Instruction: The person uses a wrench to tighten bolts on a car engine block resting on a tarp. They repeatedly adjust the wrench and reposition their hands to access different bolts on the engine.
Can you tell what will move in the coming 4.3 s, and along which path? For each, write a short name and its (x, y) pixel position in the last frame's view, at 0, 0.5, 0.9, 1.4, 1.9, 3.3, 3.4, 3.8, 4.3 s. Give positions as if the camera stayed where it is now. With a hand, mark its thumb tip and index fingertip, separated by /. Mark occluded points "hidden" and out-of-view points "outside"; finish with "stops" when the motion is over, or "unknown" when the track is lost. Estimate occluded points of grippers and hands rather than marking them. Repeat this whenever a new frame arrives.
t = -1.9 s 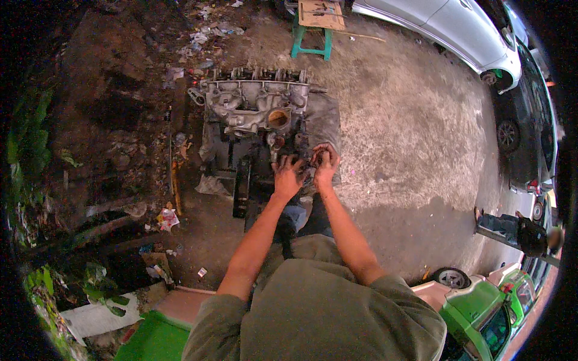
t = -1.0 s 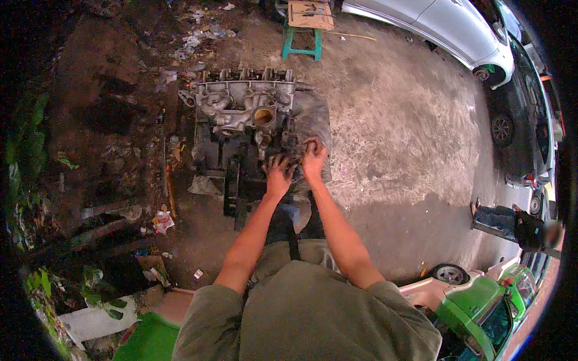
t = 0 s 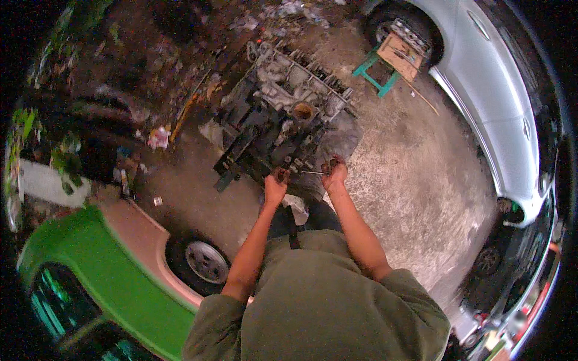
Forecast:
silver metal wrench: (312, 172) (311, 171) (309, 176) (307, 177) (304, 179) (299, 176) (299, 176) (304, 177) hidden
left hand: (287, 173)/(284, 171) (296, 178)/(298, 174) (290, 177)/(294, 171) (293, 175)/(291, 170) (281, 167)/(286, 165) (278, 171)/(282, 169) (278, 168)/(283, 166) (280, 168)/(290, 158) (277, 172)/(292, 158)
right hand: (337, 154)/(335, 155) (329, 155)/(324, 154) (320, 165)/(317, 164) (309, 185)/(308, 178) (300, 183)/(307, 176) (298, 175)/(308, 170) (295, 177)/(307, 172) (306, 177)/(313, 172) (295, 172)/(295, 170)

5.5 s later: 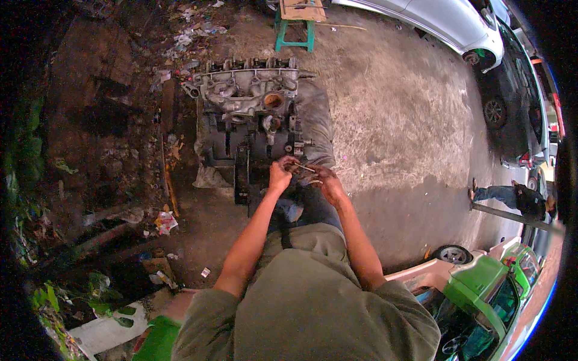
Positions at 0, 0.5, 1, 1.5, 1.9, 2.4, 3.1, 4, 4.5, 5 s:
silver metal wrench: (306, 168) (306, 164) (304, 162) (298, 167) (290, 169) (291, 168) (293, 167) (294, 166) (293, 167) (294, 172)
left hand: (296, 166)/(298, 161) (284, 167)/(285, 159) (283, 172)/(284, 163) (277, 178)/(278, 169) (273, 180)/(273, 172) (274, 182)/(272, 175) (275, 179)/(272, 175) (276, 176)/(274, 171) (280, 163)/(271, 141) (279, 164)/(271, 136)
right hand: (319, 170)/(312, 165) (309, 178)/(309, 172) (302, 172)/(302, 169) (296, 173)/(297, 174) (299, 176)/(301, 176) (299, 174)/(304, 177) (305, 161)/(303, 165) (301, 158)/(304, 160) (298, 168)/(304, 167) (296, 177)/(300, 175)

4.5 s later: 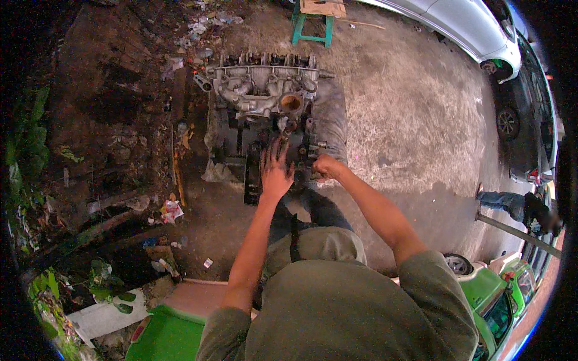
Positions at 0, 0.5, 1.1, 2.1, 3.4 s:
silver metal wrench: (305, 168) (306, 172) (315, 176) (320, 148) (316, 165)
right hand: (311, 169)/(316, 168) (307, 177)/(311, 175) (326, 179)/(323, 172) (328, 152)/(328, 152) (315, 183)/(322, 172)

